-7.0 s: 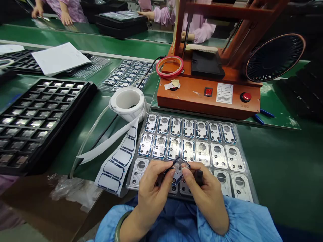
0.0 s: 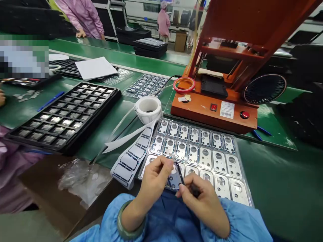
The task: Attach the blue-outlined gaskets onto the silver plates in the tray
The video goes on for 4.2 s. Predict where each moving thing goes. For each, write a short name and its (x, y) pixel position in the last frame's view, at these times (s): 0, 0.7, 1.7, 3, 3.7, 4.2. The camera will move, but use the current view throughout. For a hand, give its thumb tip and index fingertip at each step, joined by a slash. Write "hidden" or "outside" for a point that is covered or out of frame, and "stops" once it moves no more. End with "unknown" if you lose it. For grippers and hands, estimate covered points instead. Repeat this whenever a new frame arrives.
silver plate with blue gasket: (175, 177) (205, 154) stops
black tweezers: (194, 191) (223, 170) hidden hidden hidden (261, 165)
blue-outlined gasket: hidden hidden hidden (112, 176) (106, 177) (154, 173)
left hand: (171, 160)/(169, 170) (158, 165)/(162, 170) (107, 172)/(103, 170) (105, 189)/(105, 187) (96, 186)/(102, 183) (149, 175)/(153, 173)
right hand: (178, 187)/(182, 194) (214, 164)/(215, 167) (197, 182)/(193, 167) (119, 180)/(111, 173) (136, 174)/(129, 166) (167, 181)/(165, 187)

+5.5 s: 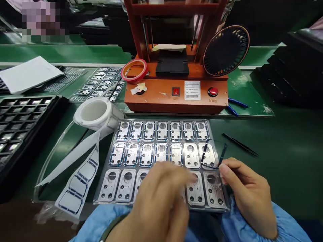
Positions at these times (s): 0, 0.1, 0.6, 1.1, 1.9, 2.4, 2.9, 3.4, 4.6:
blue-outlined gasket: (213, 155) (208, 156) (199, 154) (193, 154) stops
left hand: (179, 182)/(192, 173) (186, 172)/(191, 164) (189, 160)/(190, 165) (184, 160)/(186, 162) stops
right hand: (218, 167)/(218, 172) (216, 167)/(216, 174) (207, 165)/(207, 171) (200, 162)/(201, 170) (199, 162)/(200, 171) (198, 163)/(200, 171) (198, 162)/(199, 170) (199, 162)/(199, 169) (201, 163)/(203, 171)

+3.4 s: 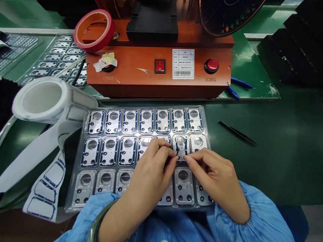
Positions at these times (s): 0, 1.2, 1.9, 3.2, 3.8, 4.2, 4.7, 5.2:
silver plate: (181, 148) (181, 148) (184, 149) (179, 150) (174, 154) (171, 158) (166, 163) (164, 168)
blue-outlined gasket: (181, 149) (182, 149) (183, 150) (178, 152) (174, 156) (170, 160) (166, 166) (164, 171)
left hand: (172, 156)/(174, 158) (172, 156)/(173, 158) (172, 156)/(173, 159) (168, 158)/(165, 146) (163, 158)/(164, 158) (159, 158)/(163, 157) (154, 157)/(160, 162) (152, 159)/(160, 165)
right hand: (189, 159)/(189, 166) (191, 159)/(193, 168) (192, 164)/(191, 165) (188, 168)/(185, 170) (185, 174)/(182, 179) (180, 177)/(178, 182) (178, 181)/(173, 187) (176, 190)/(173, 192)

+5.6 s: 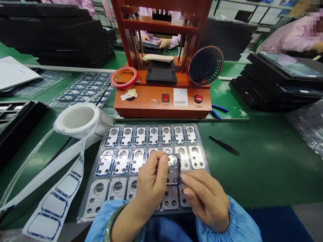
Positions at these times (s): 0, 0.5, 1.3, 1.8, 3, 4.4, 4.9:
silver plate: (172, 169) (174, 173) (184, 190) (184, 188) (181, 157) (185, 168) (185, 168)
blue-outlined gasket: (173, 169) (174, 173) (184, 191) (184, 189) (181, 157) (185, 168) (185, 168)
blue-outlined gasket: (43, 227) (43, 227) (43, 227) (43, 227) (43, 227) (43, 227) (43, 238)
white gasket backing strip: (59, 196) (59, 196) (59, 196) (59, 196) (59, 196) (59, 196) (72, 190)
left hand: (164, 158)/(169, 164) (167, 159)/(170, 170) (182, 172)/(178, 185) (182, 172)/(178, 185) (170, 156)/(171, 155) outside (41, 237)/(45, 231)
right hand: (189, 191)/(184, 177) (181, 183)/(184, 190) (189, 172)/(192, 185) (189, 172)/(188, 183) (185, 165)/(191, 174) unknown

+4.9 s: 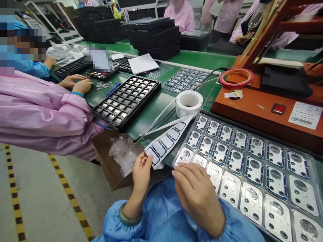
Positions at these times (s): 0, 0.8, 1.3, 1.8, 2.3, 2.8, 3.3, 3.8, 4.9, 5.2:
blue-outlined gasket: (153, 155) (157, 155) (249, 183) outside outside (312, 186) (313, 186) (311, 186) (309, 186) (307, 186)
left hand: (153, 154)/(148, 153) (154, 160)/(150, 161) (232, 178)/(235, 174) (308, 193)/(288, 183) (308, 191)/(301, 196) (292, 186)/(289, 191) (292, 187)/(290, 191) (292, 187)/(290, 191) (290, 188)/(286, 190) (288, 188)/(284, 189)
right hand: (178, 178)/(171, 174) (183, 157)/(173, 146) (261, 197)/(257, 204) outside outside (318, 203)/(312, 212) unknown

